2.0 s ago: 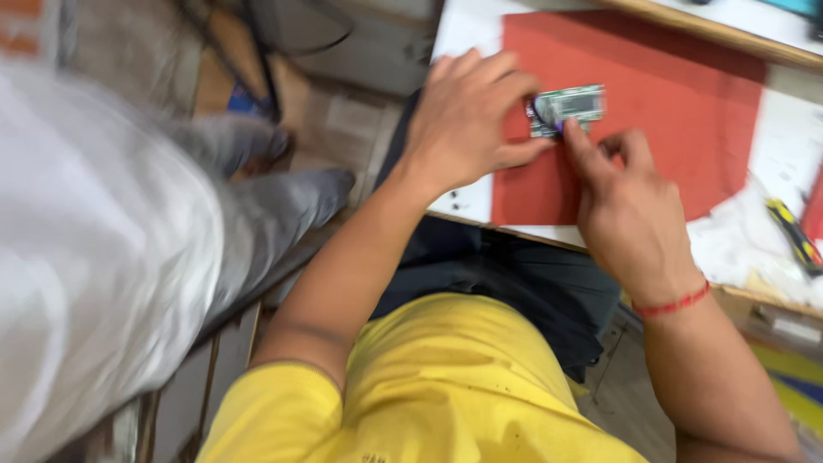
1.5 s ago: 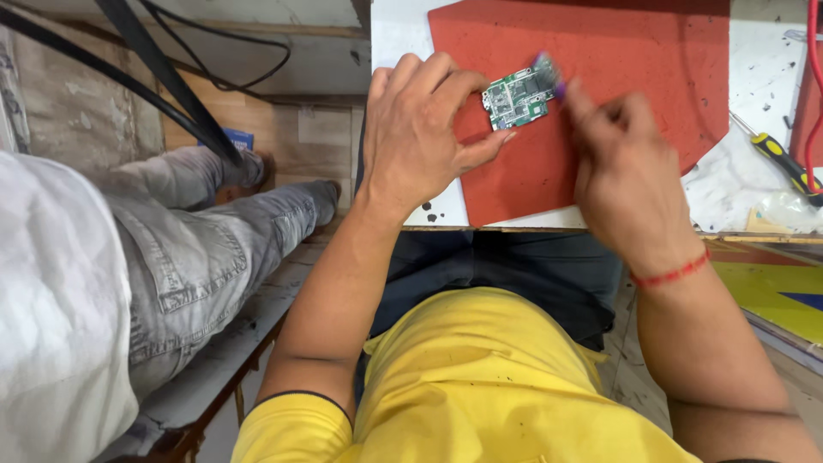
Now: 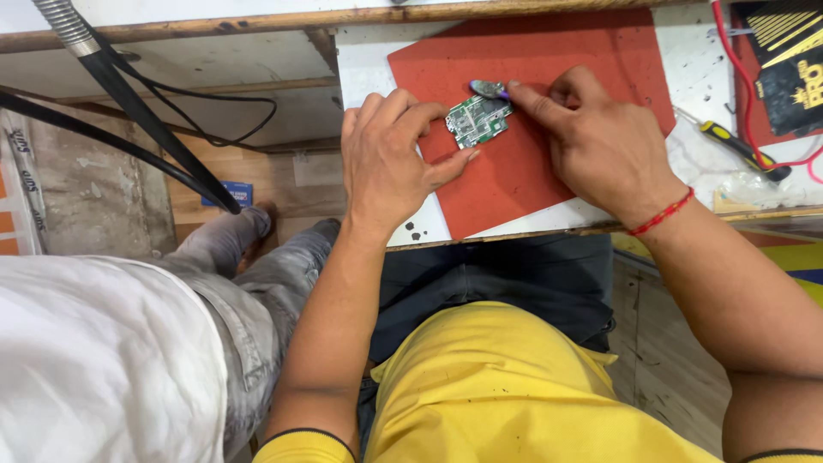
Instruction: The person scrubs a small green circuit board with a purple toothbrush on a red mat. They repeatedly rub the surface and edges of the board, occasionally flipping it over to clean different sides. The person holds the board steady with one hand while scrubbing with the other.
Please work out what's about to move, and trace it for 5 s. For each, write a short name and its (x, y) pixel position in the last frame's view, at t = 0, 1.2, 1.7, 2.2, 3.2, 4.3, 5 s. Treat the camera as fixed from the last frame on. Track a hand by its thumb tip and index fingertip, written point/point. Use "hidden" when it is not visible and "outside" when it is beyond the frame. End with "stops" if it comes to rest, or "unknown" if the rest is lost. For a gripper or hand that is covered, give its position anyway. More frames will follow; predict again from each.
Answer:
small green circuit board: (478, 120) (480, 117) (481, 113) (487, 115) (488, 118) (485, 111) (490, 104)
purple toothbrush: (507, 95) (478, 103) (495, 133) (508, 126) (490, 142) (499, 123) (492, 122)
left hand: (469, 155)/(445, 117) (471, 153)/(446, 110) (472, 157)/(447, 116) (483, 154)/(454, 117) (484, 154)/(456, 118) (483, 162)/(456, 123) (485, 146)/(460, 105)
right hand: (545, 145)/(497, 112) (547, 124)/(492, 89) (541, 169)/(508, 115) (555, 167)/(523, 113) (547, 158)/(511, 114) (547, 156)/(509, 111) (550, 149)/(506, 106)

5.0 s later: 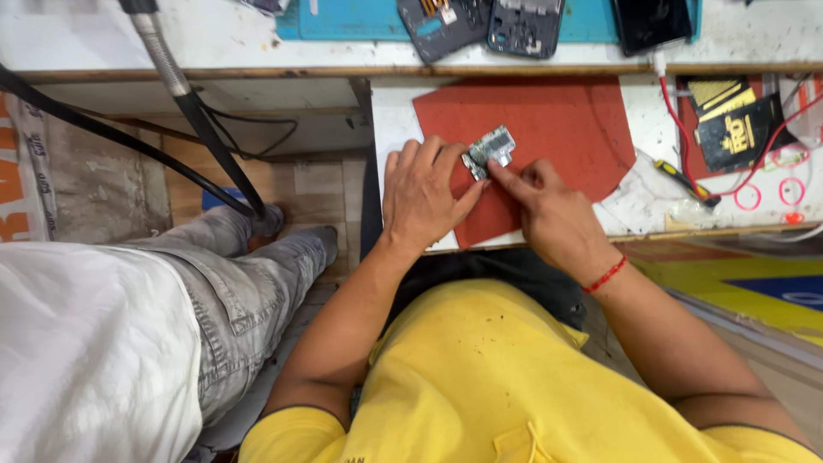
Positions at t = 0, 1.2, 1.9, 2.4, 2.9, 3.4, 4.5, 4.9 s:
purple toothbrush: (489, 165) (495, 162) (512, 166) (488, 174) (504, 159) (488, 168) (503, 151) (517, 129)
right hand: (536, 190)/(501, 153) (532, 193)/(499, 159) (548, 201)/(518, 156) (544, 188)/(502, 156) (544, 181)/(504, 155) (535, 201)/(508, 160) (540, 182)/(510, 142) (541, 179)/(511, 138)

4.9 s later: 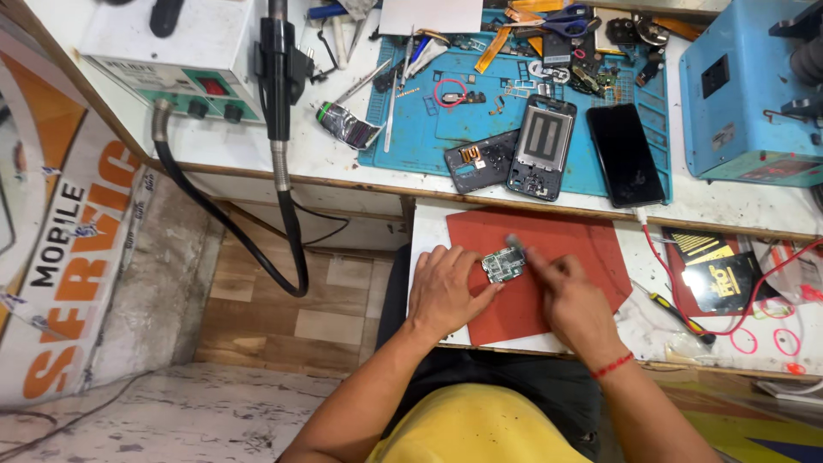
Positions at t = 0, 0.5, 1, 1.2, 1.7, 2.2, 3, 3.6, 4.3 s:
purple toothbrush: (523, 252) (522, 258) (522, 261) (521, 261) (522, 257) (515, 256) (492, 265) (505, 272) (495, 275)
right hand: (542, 295)/(518, 258) (539, 304)/(515, 271) (543, 305)/(519, 269) (541, 303)/(518, 268) (544, 301)/(515, 268) (543, 300)/(511, 269) (530, 310)/(503, 272) (542, 303)/(520, 266) (543, 287)/(509, 259)

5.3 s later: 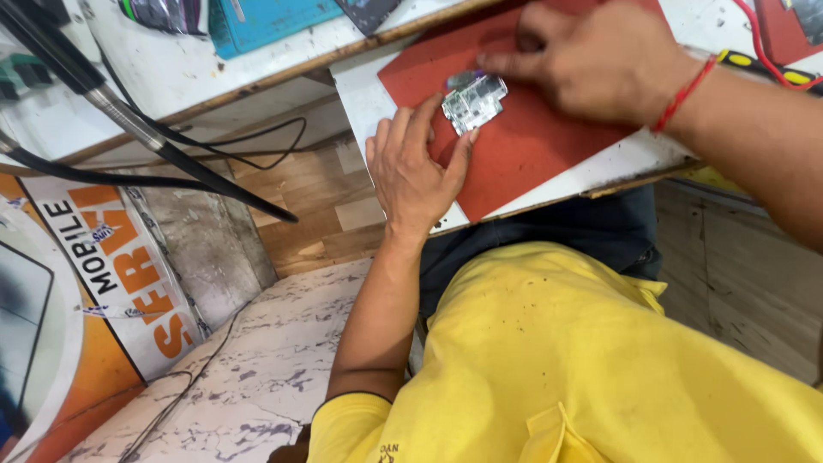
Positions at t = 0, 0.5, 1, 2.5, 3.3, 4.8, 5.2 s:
purple toothbrush: (477, 73) (494, 63) (507, 75) (479, 118) (497, 79) (500, 69) (484, 117)
right hand: (546, 97)/(476, 96) (558, 105)/(496, 77) (553, 131)/(508, 78) (537, 145)/(487, 110) (539, 123)/(497, 91) (543, 116)/(506, 78) (536, 126)/(490, 98)

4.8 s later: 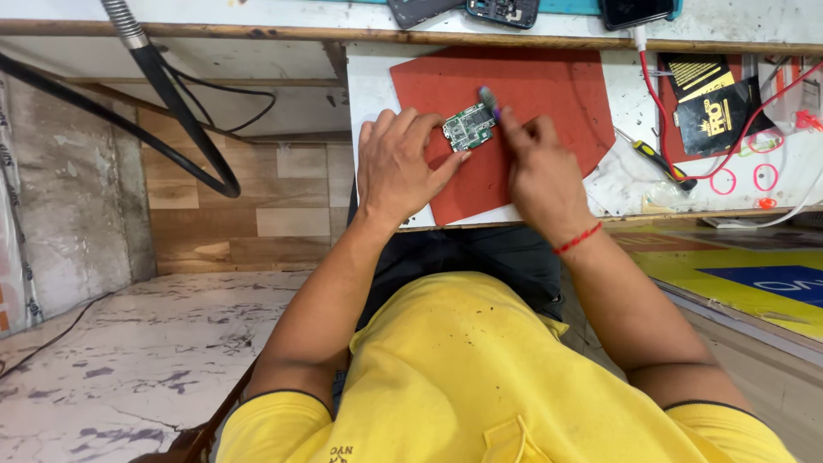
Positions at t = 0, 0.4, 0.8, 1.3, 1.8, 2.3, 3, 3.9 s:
purple toothbrush: (496, 112) (473, 147) (479, 140) (504, 113) (500, 108) (502, 111) (492, 131) (461, 139)
right hand: (520, 161)/(499, 121) (513, 168)/(483, 133) (519, 163)/(491, 127) (525, 168)/(498, 121) (516, 168)/(494, 125) (522, 166)/(497, 121) (517, 171)/(495, 131) (503, 175)/(475, 135)

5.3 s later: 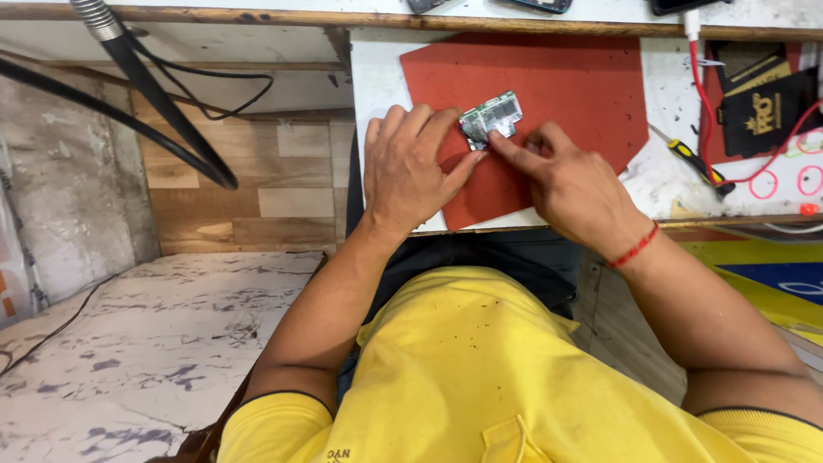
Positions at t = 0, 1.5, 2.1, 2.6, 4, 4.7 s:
small green circuit board: (490, 120) (494, 124) (497, 118) (502, 119) (491, 112) (481, 100)
purple toothbrush: (490, 136) (497, 145) (501, 117) (494, 142) (452, 168) (445, 146)
left hand: (481, 157)/(457, 115) (480, 158)/(463, 117) (485, 159)/(465, 117) (488, 159)/(466, 118) (448, 199)/(452, 164) (441, 172)/(434, 141)
right hand: (549, 166)/(502, 128) (545, 175)/(510, 135) (554, 140)/(509, 111) (561, 158)/(509, 131) (517, 148)/(517, 94) (492, 127)/(498, 81)

